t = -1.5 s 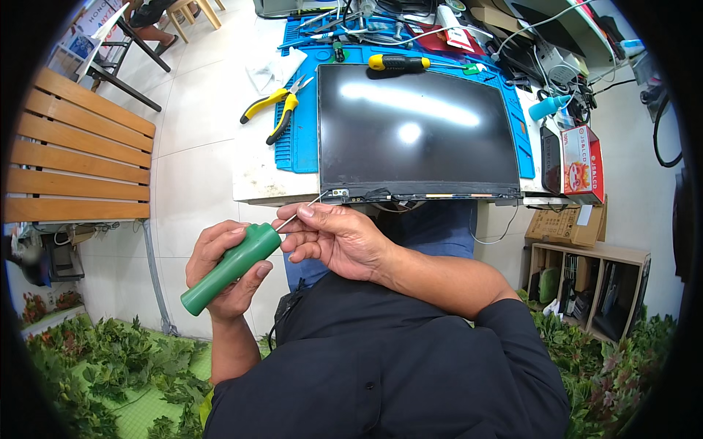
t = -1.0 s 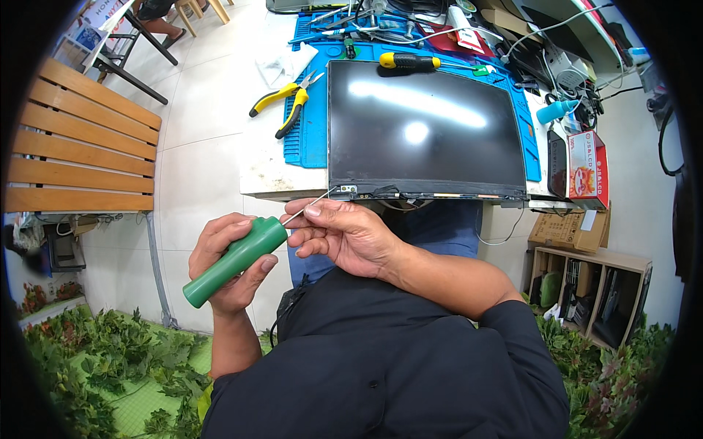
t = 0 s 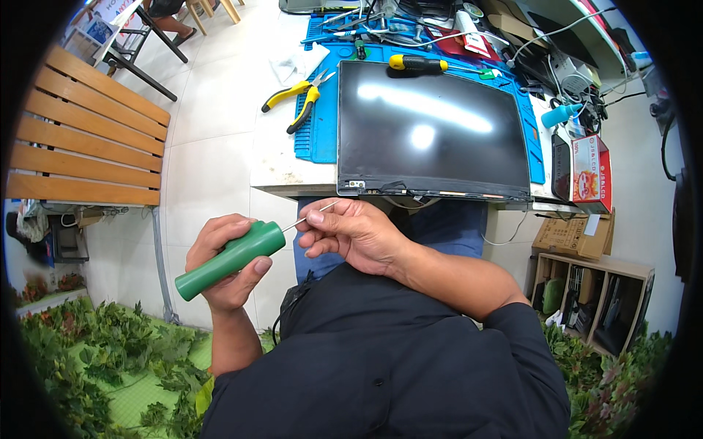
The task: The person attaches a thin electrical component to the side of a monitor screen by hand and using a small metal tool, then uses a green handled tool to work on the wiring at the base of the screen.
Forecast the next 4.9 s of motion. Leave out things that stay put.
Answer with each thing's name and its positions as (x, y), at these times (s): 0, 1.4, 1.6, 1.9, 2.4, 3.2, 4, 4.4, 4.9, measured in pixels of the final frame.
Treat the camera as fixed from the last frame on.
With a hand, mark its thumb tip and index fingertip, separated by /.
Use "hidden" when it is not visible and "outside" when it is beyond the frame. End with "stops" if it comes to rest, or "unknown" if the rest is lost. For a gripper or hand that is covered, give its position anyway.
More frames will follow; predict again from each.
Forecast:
green-handled tool with thin metal shaft: (232, 260) (223, 269) (219, 267) (197, 251) (271, 136) (443, 2) hidden hidden hidden
left hand: (271, 258)/(244, 222) (243, 273)/(237, 239) (225, 267)/(231, 239) (158, 240)/(195, 231) (270, 148)/(250, 82) (406, 1)/outside (430, 40)/(435, 25) (322, 207)/(319, 184) (322, 246)/(291, 223)
right hand: (316, 211)/(301, 217) (368, 244)/(363, 250) (393, 229)/(390, 248) (398, 248)/(388, 239) (401, 247)/(387, 253) (401, 240)/(400, 251) (418, 250)/(419, 255) (432, 248)/(442, 255) (450, 255)/(458, 239)

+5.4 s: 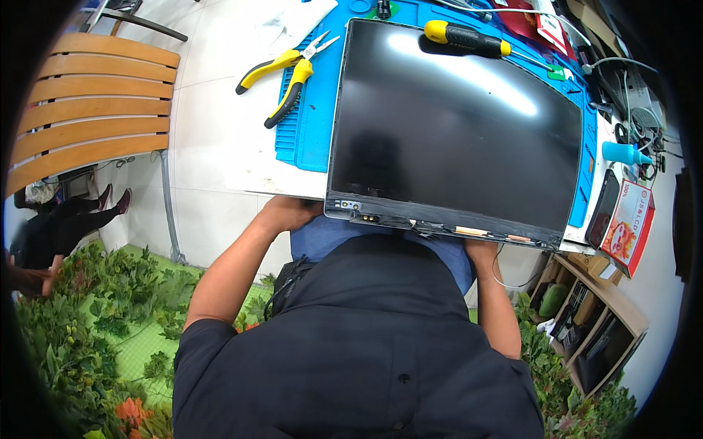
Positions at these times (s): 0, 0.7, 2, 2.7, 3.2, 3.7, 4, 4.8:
thin white and black wire: (514, 285) (514, 285) (514, 285) (514, 285) (514, 285) (514, 285) (514, 285) (490, 269)
left hand: (324, 207)/(326, 192) (325, 196)/(314, 178) (453, 48)/(449, 20) (462, 31)/(454, 7) (462, 18)/outside (470, 38)/(470, 14) (534, 220)/(558, 206) (525, 238)/(519, 230)
right hand: (463, 225)/(464, 219) (484, 228)/(486, 223) (546, 237)/(550, 229) (547, 246)/(552, 240) (547, 245)/(553, 241) (545, 255)/(559, 242) (538, 253)/(556, 239) (546, 242)/(554, 237)

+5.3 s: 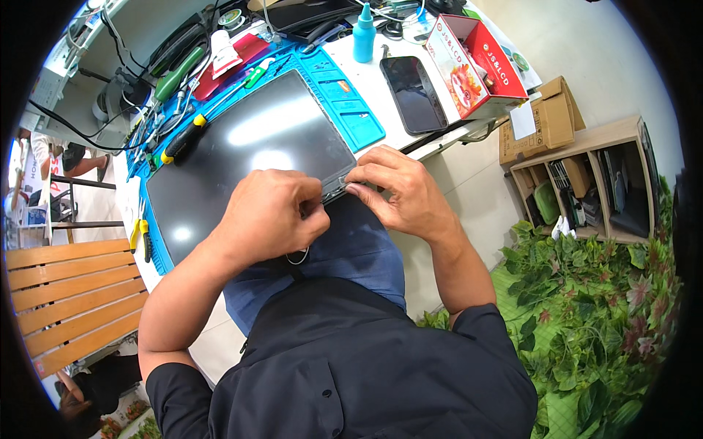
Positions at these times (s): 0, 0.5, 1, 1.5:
thin white and black wire: (298, 261) (280, 227) (263, 240) hidden
left hand: (315, 210)/(305, 209) (318, 175)/(316, 169) (295, 194)/(293, 188) (279, 225)/(296, 205)

